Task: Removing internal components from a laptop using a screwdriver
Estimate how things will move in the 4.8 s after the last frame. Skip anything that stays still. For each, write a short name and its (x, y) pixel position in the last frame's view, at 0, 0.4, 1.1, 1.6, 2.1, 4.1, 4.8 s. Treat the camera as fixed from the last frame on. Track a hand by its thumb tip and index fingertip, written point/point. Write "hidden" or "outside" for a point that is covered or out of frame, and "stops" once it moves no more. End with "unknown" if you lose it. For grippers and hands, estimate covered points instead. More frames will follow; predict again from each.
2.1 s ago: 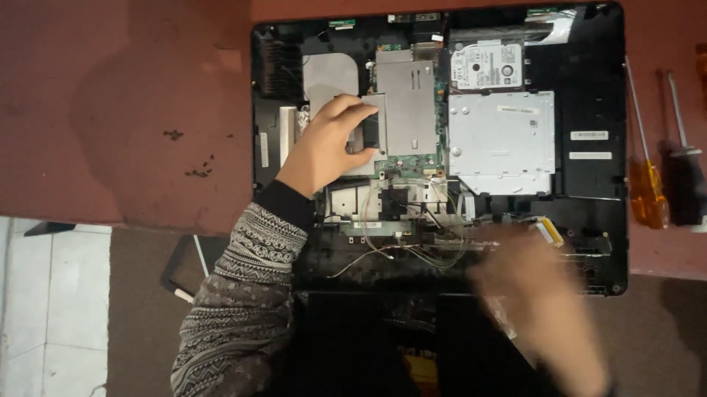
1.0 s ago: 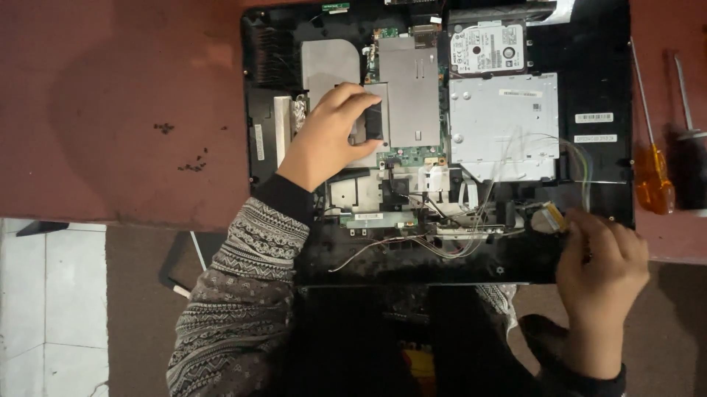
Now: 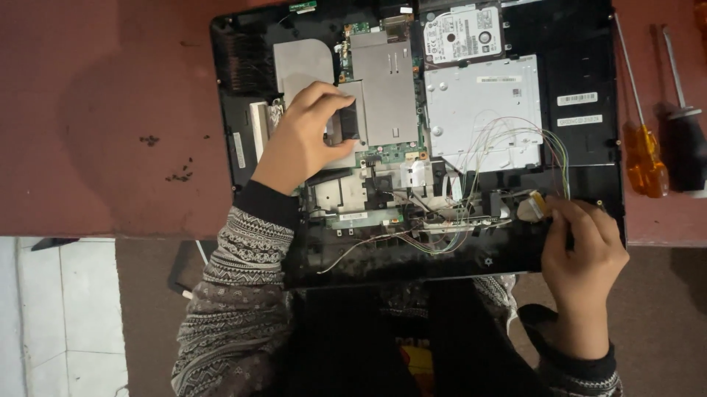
open black laptop chassis: (422, 138) (423, 138) (428, 141) (428, 140) (429, 140) (398, 137) (398, 137)
orange-handled screwdriver: (641, 124) (641, 124) (641, 124) (641, 124) (641, 124) (485, 67) (409, 37)
left hand: (354, 138)/(352, 102) (352, 138)/(355, 99) (354, 139)/(356, 100) (358, 136)/(351, 95) (356, 138)/(355, 97) (341, 147)/(357, 117) (337, 135)/(349, 118)
right hand: (566, 209)/(553, 202) (569, 211)/(553, 200) (568, 210)/(550, 201) (568, 209)/(550, 203) (566, 209)/(550, 203) (583, 70)/(530, 41) (444, 9)/outside

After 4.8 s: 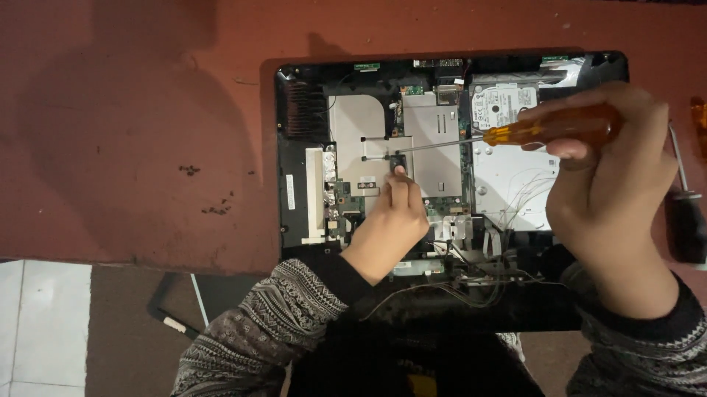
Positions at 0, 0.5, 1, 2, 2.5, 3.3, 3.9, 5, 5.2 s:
orange-handled screwdriver: (514, 133) (458, 124) (410, 74) (410, 120) (420, 132) (418, 119) (414, 96) (441, 184) (423, 202)
left hand: (387, 187)/(401, 173) (401, 216)/(402, 192) (405, 107)/(419, 112) (417, 134)/(406, 106) (414, 154)/(424, 107) (425, 143)/(425, 130) (410, 112)/(426, 111) (429, 175)/(461, 162) (408, 184)/(435, 179)
right hand: (568, 126)/(583, 101) (519, 96)/(473, 95) (407, 107)/outside (391, 119)/(486, 96) (417, 113)/(524, 131) (390, 158)/(472, 100) (389, 130)/(490, 93) (448, 145)/(429, 203) (447, 177)/(417, 172)

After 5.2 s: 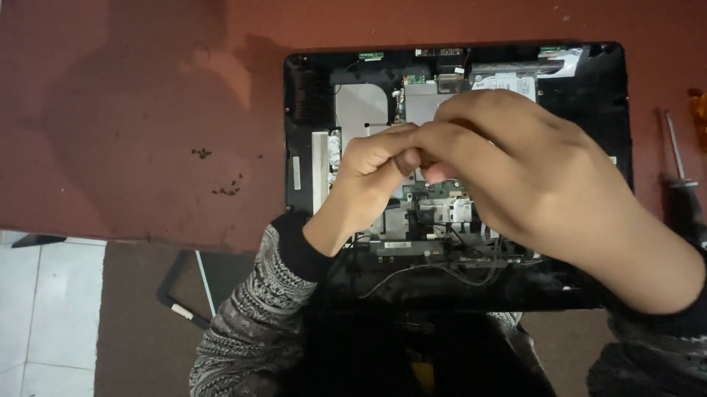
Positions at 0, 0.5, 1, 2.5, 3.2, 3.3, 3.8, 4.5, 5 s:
orange-handled screwdriver: (429, 159) (422, 155) (429, 147) (412, 173) (412, 157) (420, 146) (405, 154) (401, 165) (415, 149)
left hand: (415, 154)/(441, 151) (410, 158)/(432, 150) (416, 155)/(434, 134) (431, 210)/(435, 219) (398, 144)/(434, 161) (405, 135)/(423, 156) (416, 127)/(436, 133) (419, 137)/(415, 163) (437, 165)/(428, 167)
right hand: (451, 139)/(424, 132) (455, 144)/(410, 129) (482, 138)/(410, 124) (367, 183)/(428, 124) (486, 170)/(416, 127) (464, 139)/(420, 113) (446, 190)/(399, 132) (478, 189)/(404, 136) (456, 128)/(449, 144)

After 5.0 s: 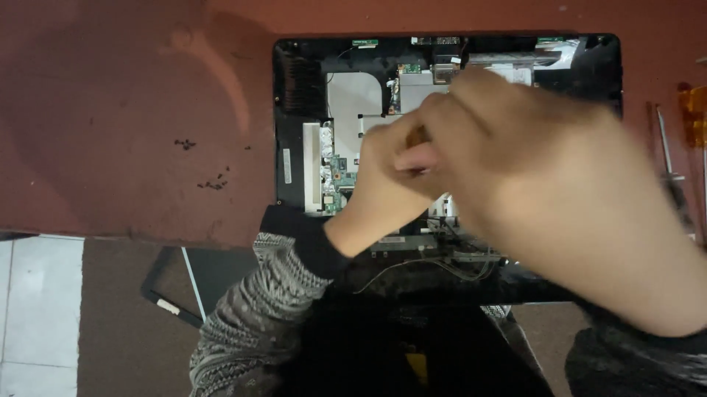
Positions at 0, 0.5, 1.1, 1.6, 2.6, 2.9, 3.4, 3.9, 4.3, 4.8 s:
orange-handled screwdriver: (419, 141) hidden hidden (463, 150) (471, 143) (468, 156) (473, 154) stops
left hand: (440, 157)/(431, 160) (438, 185)/(462, 179) (417, 141)/(409, 142) (506, 158)/(497, 164) (493, 148)/(517, 140) (510, 159)/(494, 154) (511, 157)/(493, 155) (509, 161)/(485, 157) stops
right hand: (465, 119)/(458, 136) (461, 137)/(425, 121) (374, 136)/(401, 161) (428, 172)/(495, 145) (508, 125)/(508, 150) (490, 139)/(494, 143) (516, 131)/(503, 139) (486, 144)/(486, 134) (510, 131)/(495, 137) (497, 139)/(492, 136)

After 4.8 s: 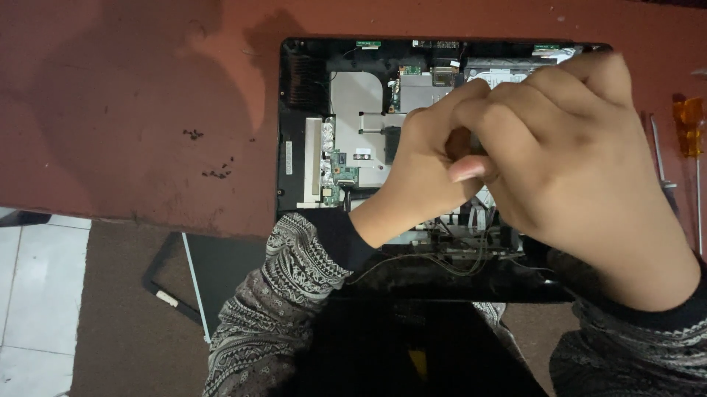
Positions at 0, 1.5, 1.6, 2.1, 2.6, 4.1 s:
orange-handled screwdriver: (462, 142) (447, 141) (470, 139) (449, 145) (446, 150) (451, 130)
left hand: (488, 151)/(468, 142) (449, 101)/(440, 153) (464, 144)/(474, 114) (450, 125)/(479, 92) (463, 166)/(481, 158) (460, 183)/(451, 113)
right hand: (478, 123)/(474, 122) (460, 123)/(475, 115) (436, 163)/(540, 146) (421, 170)/(494, 151) (512, 141)/(455, 143) (452, 90)/(484, 94)

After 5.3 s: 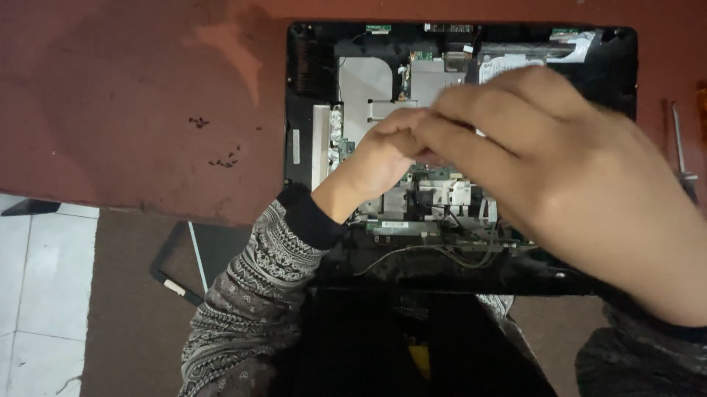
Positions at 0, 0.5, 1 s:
orange-handled screwdriver: (433, 138) (533, 145) hidden
left hand: (432, 141)/(449, 134) (252, 166)/(290, 158) (307, 214)/(284, 177)
right hand: (494, 145)/(418, 117) (587, 140)/(599, 123) unknown

